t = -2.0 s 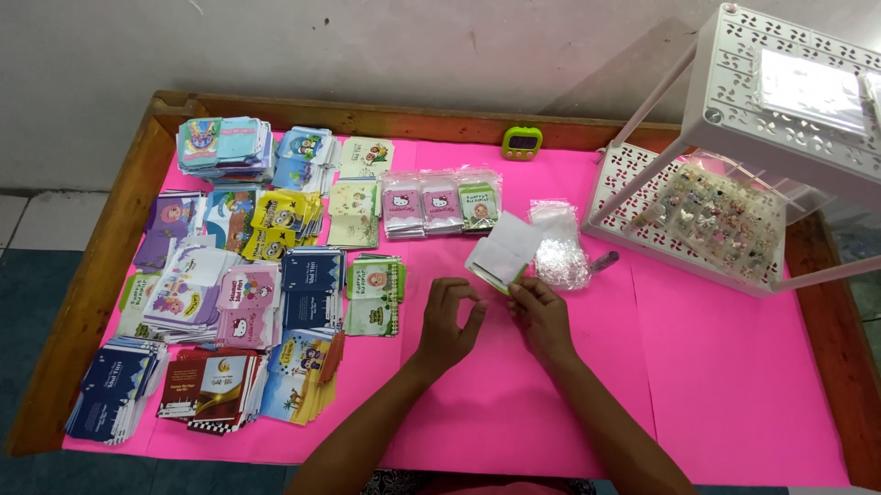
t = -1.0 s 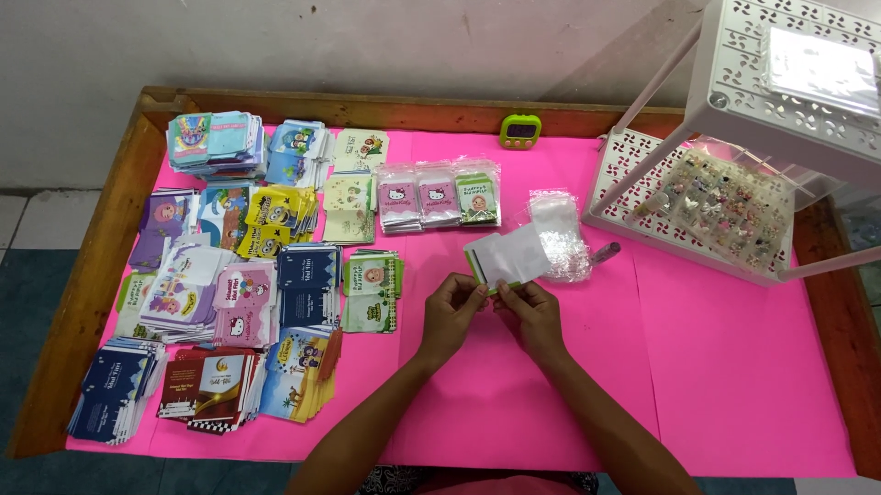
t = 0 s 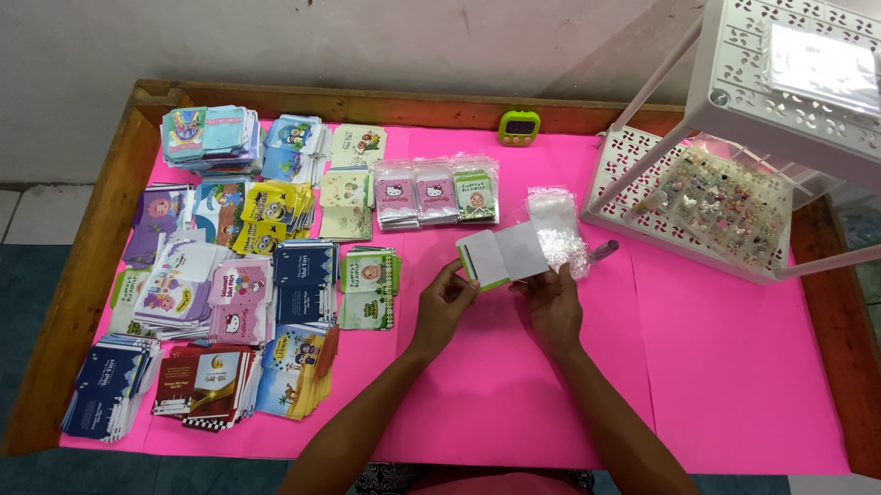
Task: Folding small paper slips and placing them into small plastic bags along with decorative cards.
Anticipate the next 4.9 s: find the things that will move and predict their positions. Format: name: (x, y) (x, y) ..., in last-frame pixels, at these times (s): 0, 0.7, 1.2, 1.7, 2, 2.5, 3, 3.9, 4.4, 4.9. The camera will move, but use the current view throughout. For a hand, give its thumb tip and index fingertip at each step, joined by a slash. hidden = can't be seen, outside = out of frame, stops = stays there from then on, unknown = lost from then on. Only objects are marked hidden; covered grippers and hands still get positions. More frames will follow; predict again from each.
green illustrated folding card: (501, 257) (498, 274) (501, 289) (490, 315) (488, 314) (457, 273) (492, 308) (455, 277) (492, 283) (499, 280)
left hand: (475, 282)/(467, 260) (482, 290)/(490, 277) (489, 294)/(490, 295) (486, 292)/(484, 285) (481, 288)/(480, 289) (436, 259)/(437, 263) (475, 284)/(474, 273) (430, 258)/(435, 262) (474, 291)/(474, 285) (481, 286)/(476, 285)
right hand: (568, 263)/(547, 285) (507, 276)/(506, 273) (512, 273)/(508, 273) (488, 295)/(485, 293) (491, 298)/(491, 299) (512, 289)/(508, 287) (497, 288)/(492, 286) (525, 275)/(518, 277) (509, 281)/(510, 275) (487, 297)/(505, 268)

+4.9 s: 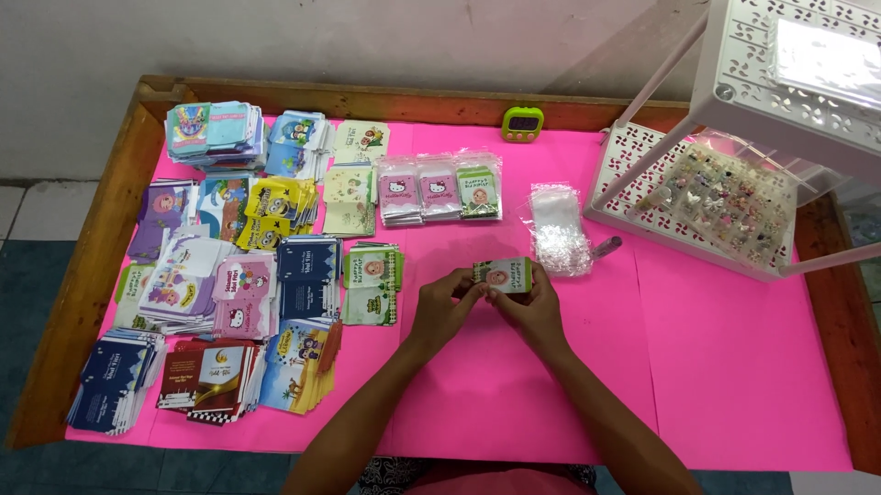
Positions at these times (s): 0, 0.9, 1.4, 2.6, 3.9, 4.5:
green illustrated folding card: (502, 276) (500, 304) (495, 314) (474, 289) (493, 292) (497, 287)
small clear plastic bag: hidden hidden hidden (557, 227) (449, 262) (447, 257)
left hand: (485, 283)/(480, 281) (484, 287)/(486, 289) (486, 292)/(488, 287) (457, 265)/(456, 260) (450, 259)/(446, 242) (452, 259)/(449, 245)
right hand: (490, 294)/(509, 265) (504, 284)/(503, 265) (491, 293)/(492, 289) (542, 265)/(537, 258) (504, 283)/(505, 268) (499, 292)/(503, 273)

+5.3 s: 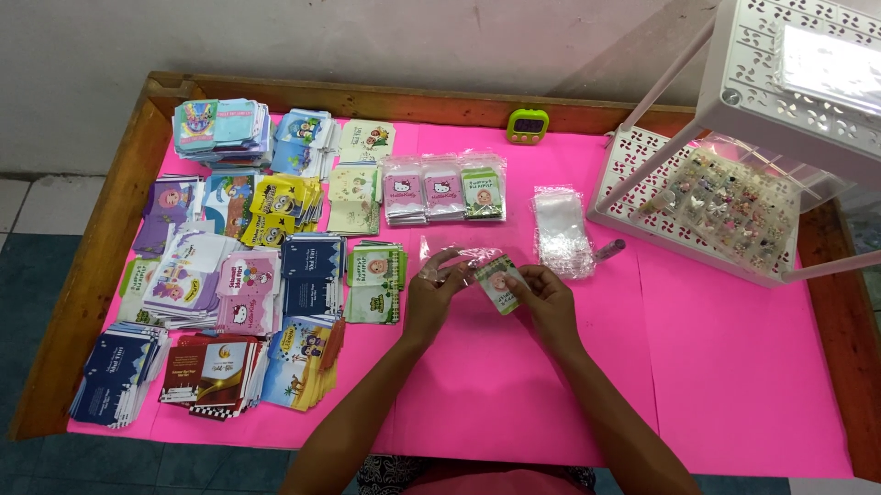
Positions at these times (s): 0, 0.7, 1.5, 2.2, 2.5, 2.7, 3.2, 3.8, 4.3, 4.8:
green illustrated folding card: (501, 283) (486, 274) (486, 269) (493, 269) (494, 269) (494, 269) (486, 286) (495, 265) stops
small clear plastic bag: (461, 264) (468, 265) (494, 273) (505, 279) (505, 279) (505, 279) (496, 289) (495, 256) stops
left hand: (464, 266)/(461, 252) (470, 267)/(465, 251) (477, 274)/(474, 268) (473, 272)/(471, 270) (473, 270)/(474, 269) (475, 272)/(474, 269) (466, 278)/(469, 268) (481, 280)/(480, 272) stops

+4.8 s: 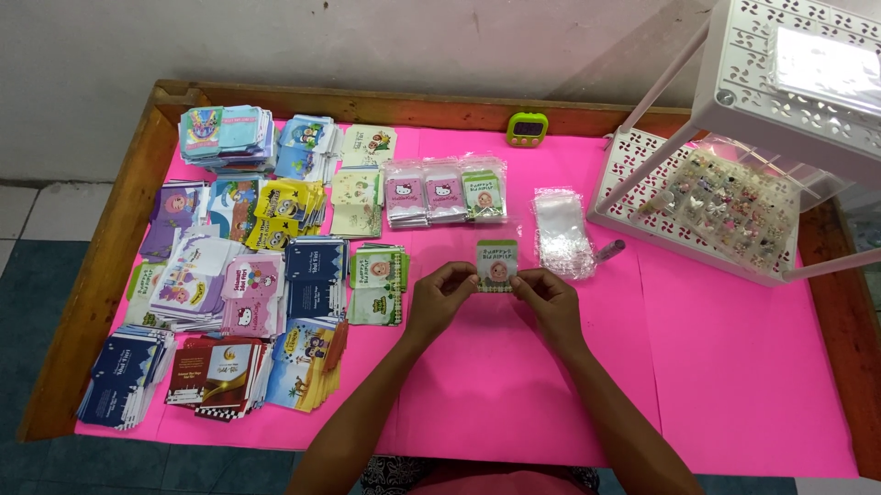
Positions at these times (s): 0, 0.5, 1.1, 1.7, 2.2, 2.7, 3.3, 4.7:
green illustrated folding card: (497, 265) (517, 289) (517, 290) (507, 278) (498, 287) (497, 284) (503, 272) (491, 277)
small clear plastic bag: (497, 257) (519, 284) (520, 283) (510, 270) (502, 283) (504, 281) (509, 270) (498, 275)
left hand: (477, 278)/(478, 270) (496, 299)/(501, 284) (493, 300)/(498, 284) (487, 291)/(484, 281) (477, 281)/(481, 276) (475, 274)/(475, 270) (484, 281)/(479, 279) (470, 272)/(471, 264)
right hand: (513, 281)/(513, 280) (495, 295)/(506, 289) (518, 272)/(521, 265) (513, 275)/(515, 270) (516, 278)/(520, 265) (515, 275)/(521, 270) (524, 270)/(533, 269) (514, 279)/(533, 255)

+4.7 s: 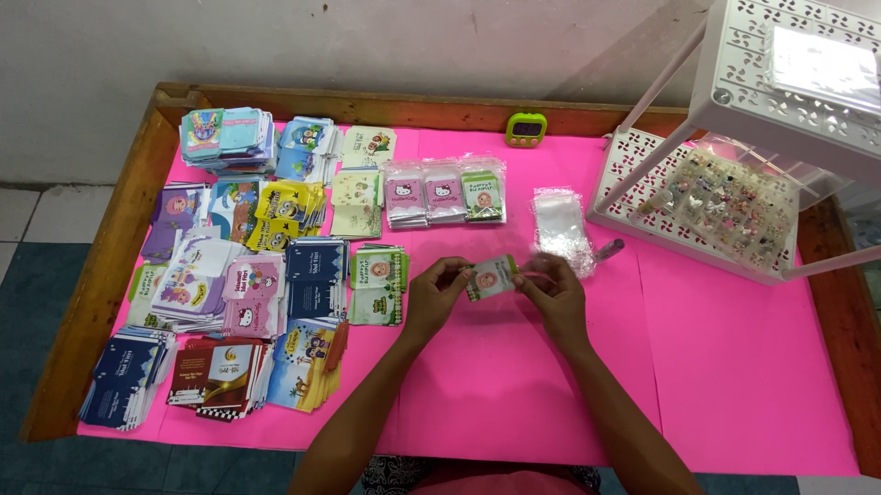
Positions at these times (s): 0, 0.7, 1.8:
green illustrated folding card: (491, 278) (495, 274) (511, 307)
small clear plastic bag: (498, 275) (495, 266) (510, 311)
left hand: (470, 272)/(471, 264) (477, 279)/(476, 273) (493, 304)/(492, 303)
right hand: (514, 279)/(533, 255) (509, 281)/(512, 277) (498, 294)/(510, 275)

